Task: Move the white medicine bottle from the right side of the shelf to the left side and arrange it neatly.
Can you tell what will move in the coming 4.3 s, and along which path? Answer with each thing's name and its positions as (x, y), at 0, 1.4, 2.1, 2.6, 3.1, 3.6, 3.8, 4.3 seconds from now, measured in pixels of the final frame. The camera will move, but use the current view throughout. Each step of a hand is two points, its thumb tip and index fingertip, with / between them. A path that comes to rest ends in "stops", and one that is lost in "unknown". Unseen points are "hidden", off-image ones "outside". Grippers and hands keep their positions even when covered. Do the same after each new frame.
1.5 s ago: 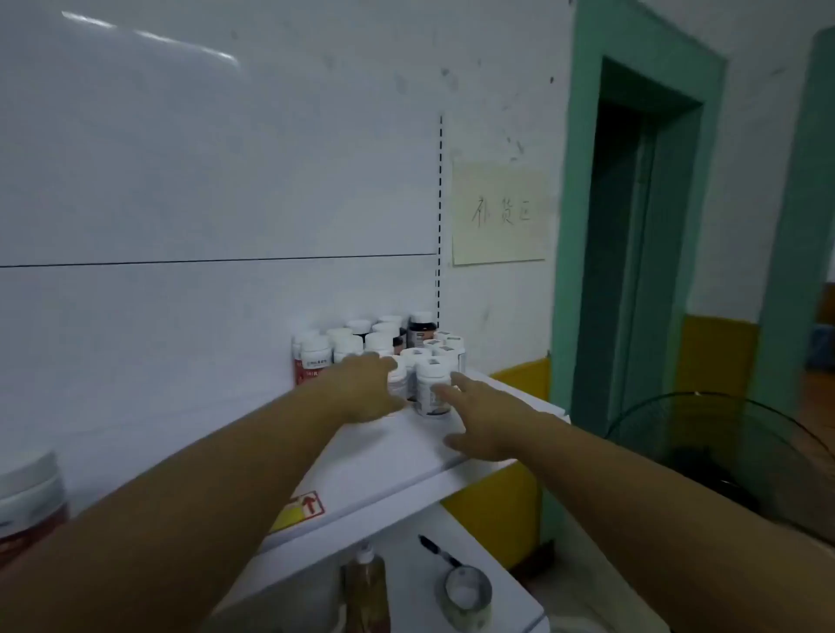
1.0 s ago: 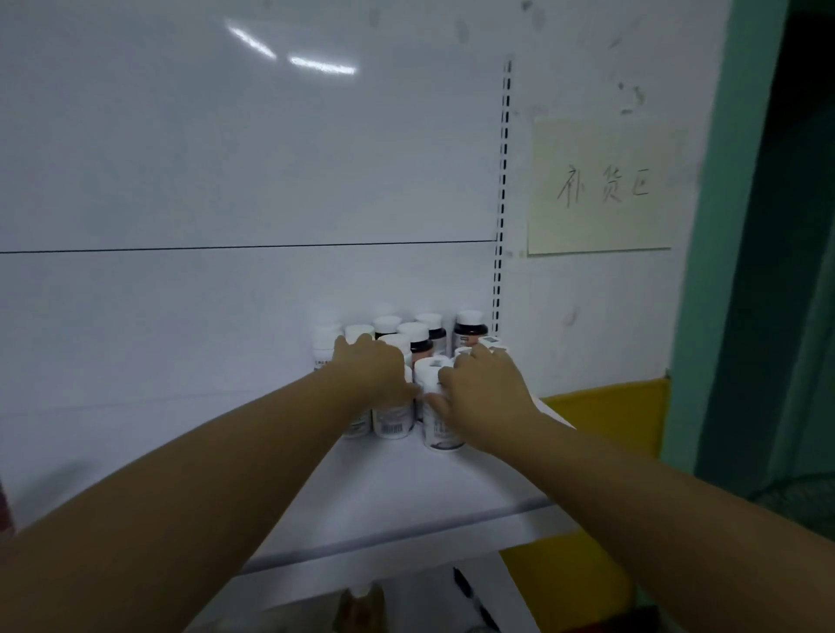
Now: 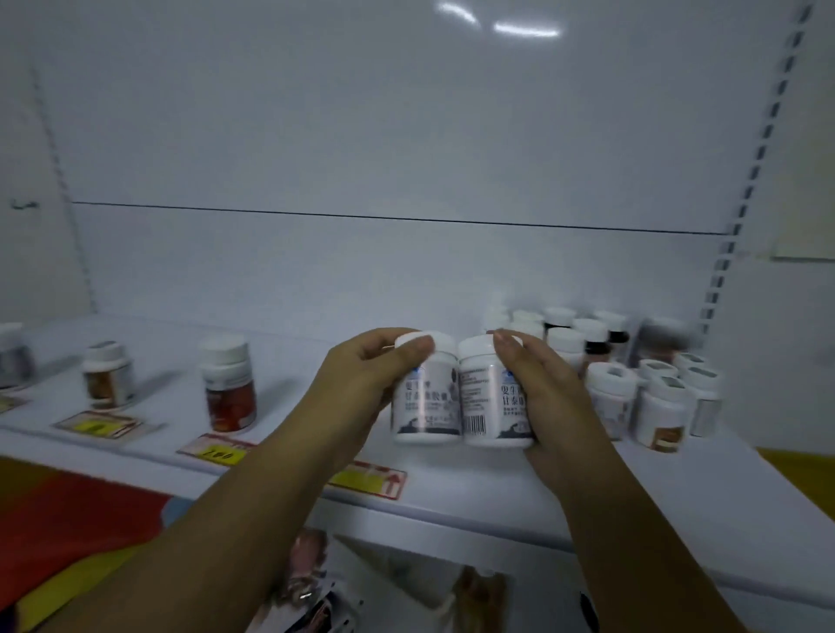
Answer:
white medicine bottle with grey print: (425, 389) outside (11, 287) (39, 329) (48, 326) stops
white medicine bottle with grey print: (494, 392) outside (23, 360) (32, 363) stops
left hand: (428, 347)/(434, 343) outside (5, 264)/outside (41, 322)/(35, 317) (23, 273)/(50, 271) (142, 311)/(205, 277) (214, 357)/(278, 322) (471, 367)/(488, 346)
right hand: (493, 338)/(481, 337) outside outside/(13, 322) (6, 342)/(16, 335) (4, 322)/(42, 280) (124, 367)/(199, 310) (201, 452)/(278, 376) (495, 493)/(538, 419)

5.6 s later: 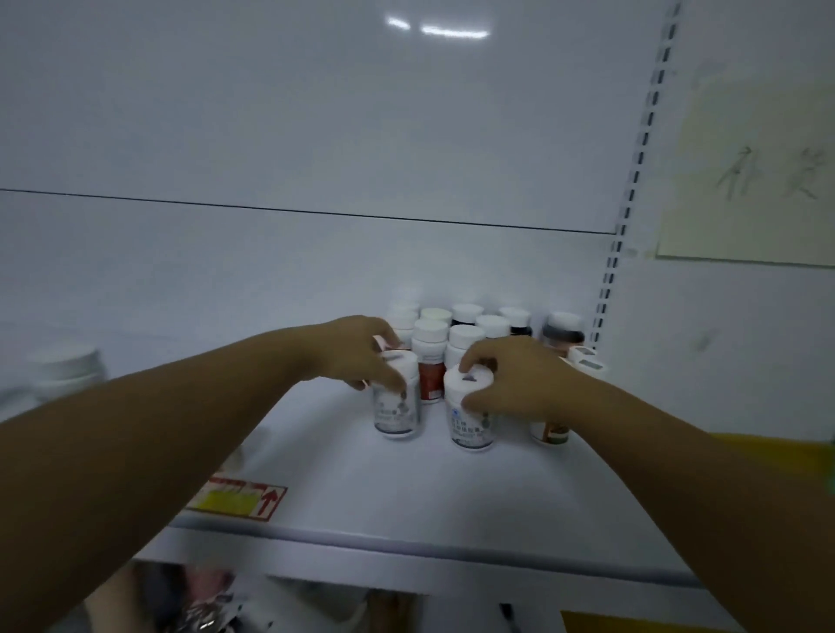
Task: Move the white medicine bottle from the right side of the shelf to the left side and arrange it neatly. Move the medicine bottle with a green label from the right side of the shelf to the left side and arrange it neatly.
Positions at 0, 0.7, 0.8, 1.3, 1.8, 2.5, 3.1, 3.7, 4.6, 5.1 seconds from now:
white medicine bottle with grey print: (395, 394) outside outside outside outside outside hidden hidden hidden hidden
white medicine bottle with grey print: (470, 407) outside outside outside outside outside hidden hidden hidden hidden
green and orange label bottle: (551, 428) (551, 428) (551, 428) (551, 428) (551, 428) (551, 428) (551, 428) (551, 428) (552, 403) (559, 408)
left hand: (405, 388)/(401, 355) outside outside outside outside outside outside (208, 443)/(288, 394) (561, 438)/(542, 368) (575, 435)/(552, 385)
right hand: (462, 395)/(453, 367) outside outside outside outside outside outside (212, 561)/(294, 453) (579, 404)/(610, 374) (573, 386)/(594, 388)

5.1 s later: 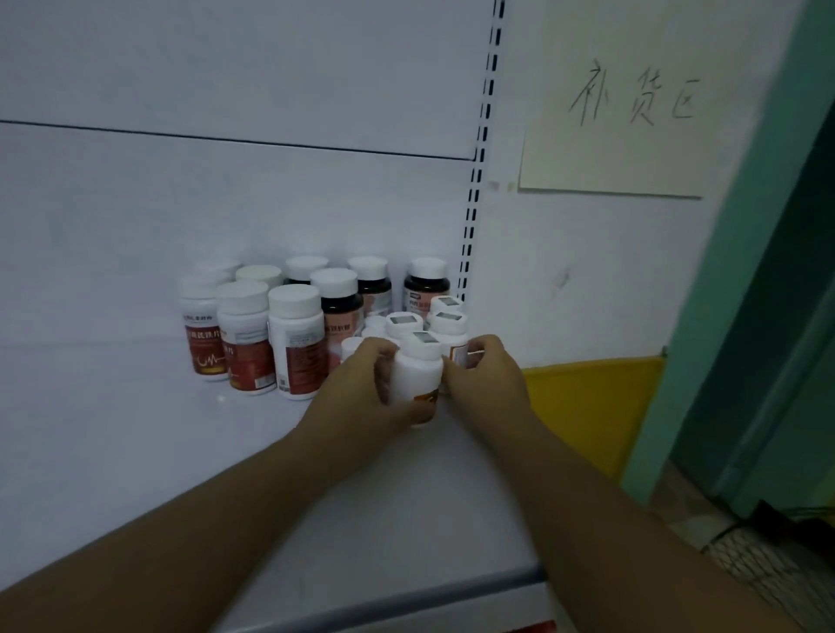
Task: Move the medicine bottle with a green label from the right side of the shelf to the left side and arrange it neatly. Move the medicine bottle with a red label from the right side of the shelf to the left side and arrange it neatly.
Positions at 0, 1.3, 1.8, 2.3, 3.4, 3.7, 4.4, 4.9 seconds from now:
green and orange label bottle: (416, 376) outside hidden hidden outside outside outside outside
green and orange label bottle: (449, 345) hidden hidden hidden outside outside outside outside

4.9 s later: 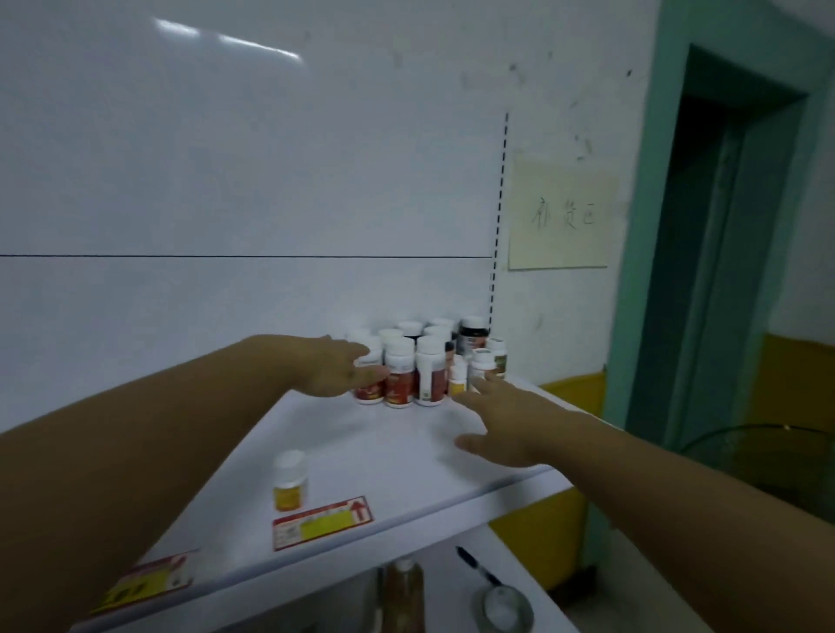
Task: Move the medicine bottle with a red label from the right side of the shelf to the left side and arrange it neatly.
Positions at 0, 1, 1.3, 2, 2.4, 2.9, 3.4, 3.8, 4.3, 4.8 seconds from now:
red label medicine bottle: (399, 373) (403, 375) (424, 374) (442, 415) outside outside outside (68, 384) (110, 422) (134, 414)
red label medicine bottle: (431, 371) (442, 365) (458, 360) (483, 389) (335, 540) (93, 514) (79, 374) (124, 432) (150, 483) (177, 468)
left hand: (391, 367)/(376, 357) (417, 361)/(413, 337) (440, 359)/(423, 337) (459, 349)/(432, 360) (235, 503)/(226, 483) outside outside (82, 330)/(92, 326) (136, 423)/(150, 409) (180, 375)/(170, 349)
right hand: (449, 436)/(447, 384) (424, 339)/(438, 329) (460, 319)/(452, 315) (473, 329)/(427, 349) (310, 431)/(216, 483) (24, 395)/outside (65, 303)/(54, 309) (111, 403)/(132, 374) (131, 460)/(140, 424) (117, 458)/(134, 407)

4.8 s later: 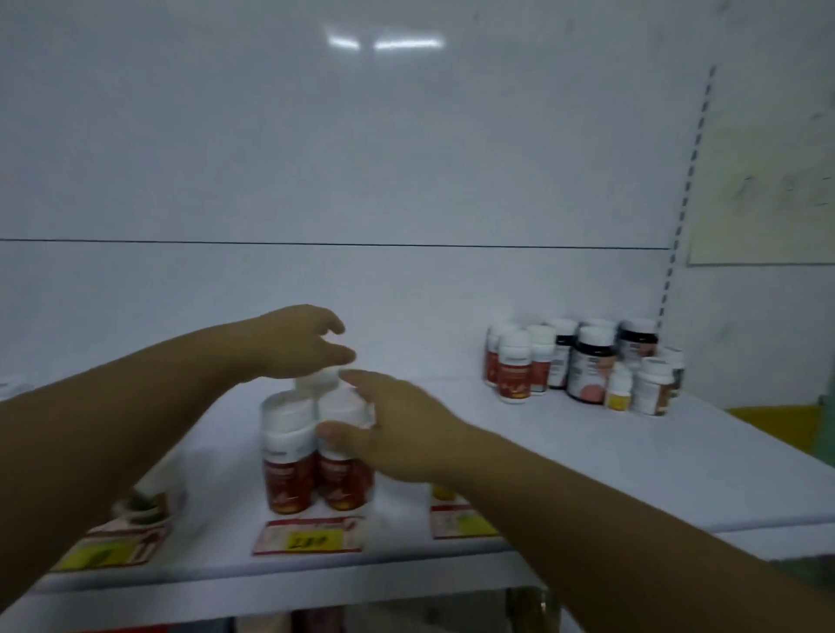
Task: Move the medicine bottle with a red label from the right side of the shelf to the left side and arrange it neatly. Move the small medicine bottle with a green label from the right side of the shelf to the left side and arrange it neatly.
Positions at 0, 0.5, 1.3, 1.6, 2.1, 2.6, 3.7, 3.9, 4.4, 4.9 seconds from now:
small yellow label bottle: (618, 390) (618, 392) (618, 396) (621, 399) (566, 396) (486, 428) hidden hidden hidden hidden
green and orange label bottle: (651, 386) (651, 386) (649, 393) (651, 394) (632, 398) (556, 390) (244, 358) (78, 395) (161, 346) (181, 414)
left hand: (358, 353)/(347, 328) (612, 386)/(593, 376) (636, 404)/(622, 390) (645, 414)/(622, 401) (602, 400)/(572, 372) (515, 442)/(496, 399) (254, 380)/(240, 312) (87, 430)/(88, 348) (164, 366)/(165, 316) (137, 394)/(155, 399)
right hand: (315, 422)/(324, 377) (596, 422)/(591, 368) (641, 411)/(641, 384) (639, 410)/(640, 388) (622, 405)/(606, 360) (554, 338)/(544, 350) (240, 288)/(241, 295) (61, 337)/(74, 320) (127, 310)/(140, 292) (151, 408)/(169, 395)

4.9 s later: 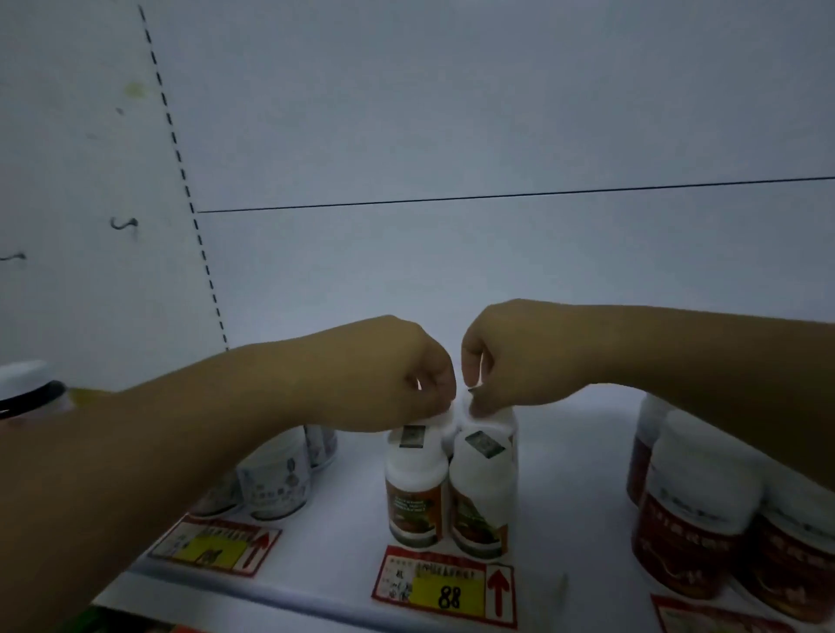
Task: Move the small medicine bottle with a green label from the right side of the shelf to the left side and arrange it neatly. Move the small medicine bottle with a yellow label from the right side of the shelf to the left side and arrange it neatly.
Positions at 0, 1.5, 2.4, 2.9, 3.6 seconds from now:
left hand: (451, 388)/(461, 393) outside outside outside outside
right hand: (458, 404)/(465, 387) outside outside outside outside

